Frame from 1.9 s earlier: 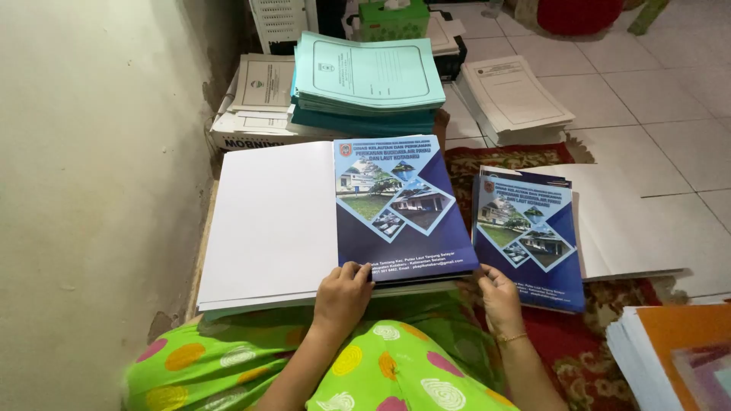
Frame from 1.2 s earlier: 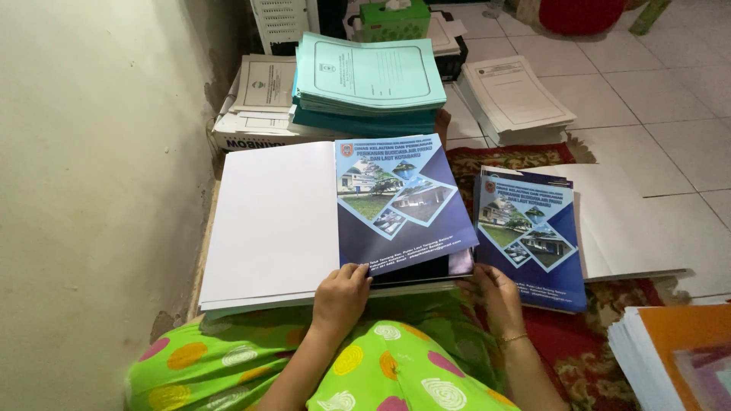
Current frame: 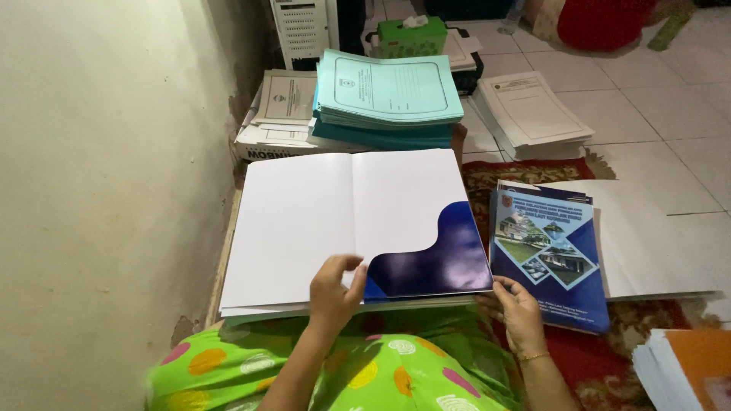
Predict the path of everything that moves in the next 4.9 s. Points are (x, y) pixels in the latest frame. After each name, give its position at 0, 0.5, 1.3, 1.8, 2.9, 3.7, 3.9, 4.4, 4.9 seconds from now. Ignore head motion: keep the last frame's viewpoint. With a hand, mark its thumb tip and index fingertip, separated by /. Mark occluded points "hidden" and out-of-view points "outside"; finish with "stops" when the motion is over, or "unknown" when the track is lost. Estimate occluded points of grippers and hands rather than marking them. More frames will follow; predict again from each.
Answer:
left hand: (362, 266)/(361, 263) (386, 240)/(364, 214) (383, 239)/(364, 215) (383, 239)/(364, 217) (366, 234)/(357, 213) (375, 236)/(358, 213) stops
right hand: (496, 285)/(494, 280) (485, 276)/(498, 259) (435, 271)/(468, 249) (425, 241)/(462, 225) (428, 277)/(439, 250) (443, 258)/(469, 242) (440, 216)/(465, 203) (362, 305)/(372, 267) (441, 278)/(465, 255)

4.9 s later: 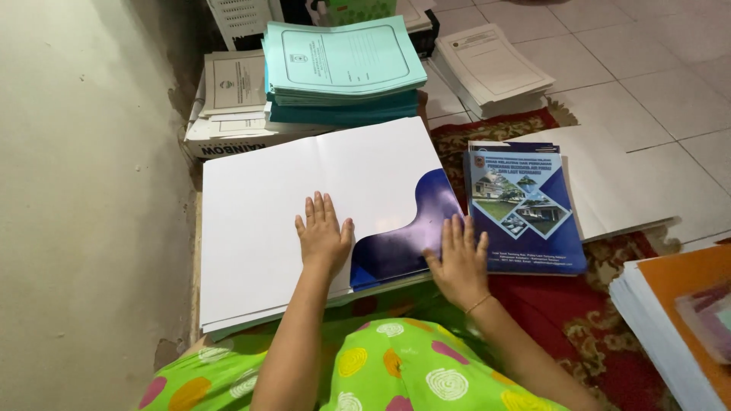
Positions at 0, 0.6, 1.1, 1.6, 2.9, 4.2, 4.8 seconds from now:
right hand: (423, 250)/(444, 223) (422, 234)/(441, 209) (429, 233)/(453, 208) (413, 191)/(439, 170) (370, 294)/(364, 257) (422, 221)/(453, 200) (394, 267)/(406, 233)

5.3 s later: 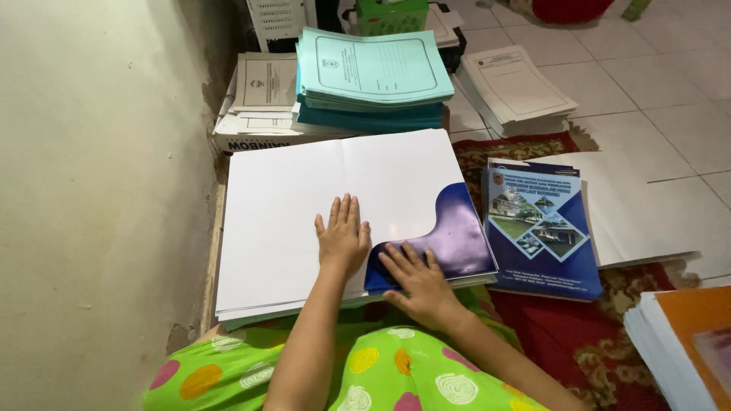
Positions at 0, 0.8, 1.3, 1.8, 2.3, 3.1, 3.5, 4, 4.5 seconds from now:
right hand: (380, 297)/(381, 256) (455, 246)/(473, 222) (447, 233)/(470, 210) (394, 283)/(401, 246) (372, 303)/(373, 259) (453, 244)/(478, 226) (438, 200)/(464, 182) (363, 294)/(369, 252) (372, 294)/(382, 249)

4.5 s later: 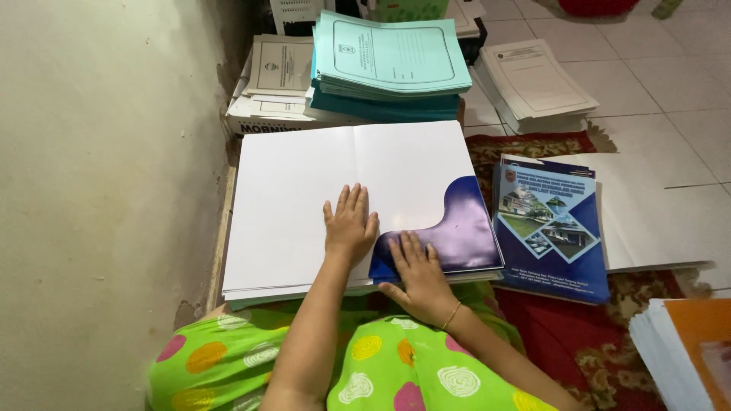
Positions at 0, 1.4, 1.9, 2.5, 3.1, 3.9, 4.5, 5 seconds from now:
left hand: (376, 213)/(366, 190) (388, 282)/(373, 229) (380, 146)/(357, 124) (381, 185)/(366, 155) (360, 288)/(344, 243) (327, 275)/(287, 253) (376, 230)/(337, 202) (400, 223)/(370, 189)
right hand: (376, 285)/(389, 241) (443, 226)/(475, 199) (444, 227)/(475, 200) (443, 229)/(474, 202) (442, 228)/(474, 202) (444, 230)/(473, 204) (447, 238)/(479, 209) (448, 237)/(479, 210)

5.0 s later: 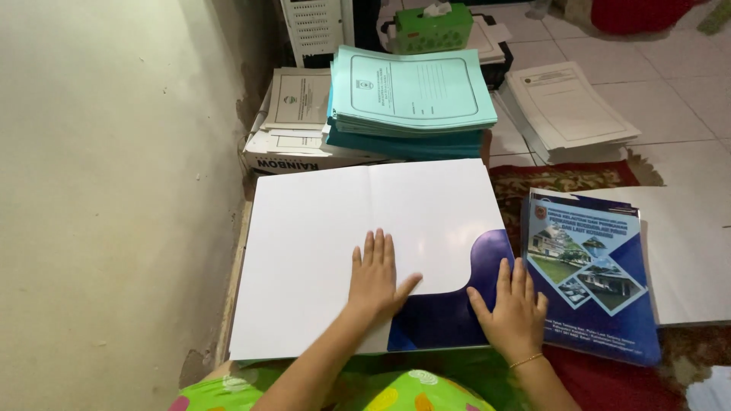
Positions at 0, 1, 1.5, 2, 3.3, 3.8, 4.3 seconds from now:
left hand: (420, 274)/(387, 235) (429, 302)/(390, 257) (415, 221)/(386, 192) (285, 304)/(234, 298) (411, 215)/(382, 195) (420, 339)/(387, 288) (416, 213)/(383, 190)

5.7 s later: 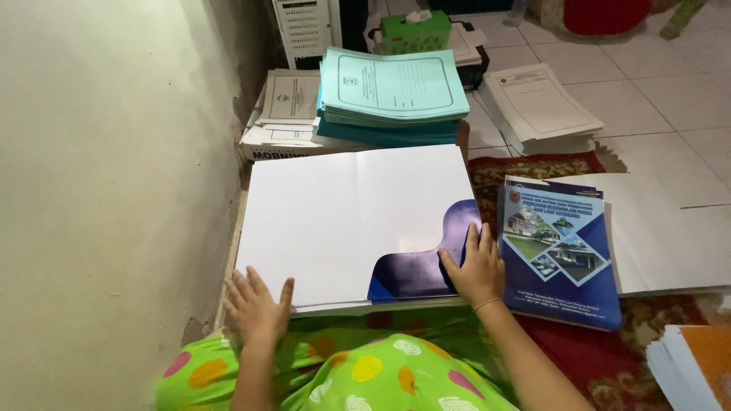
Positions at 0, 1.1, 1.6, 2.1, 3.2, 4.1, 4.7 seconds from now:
left hand: (292, 279)/(246, 267) (402, 281)/(367, 250) (393, 185)/(363, 163) (387, 210)/(365, 180) (394, 187)/(366, 164) (381, 291)/(354, 256) (386, 279)/(351, 246)

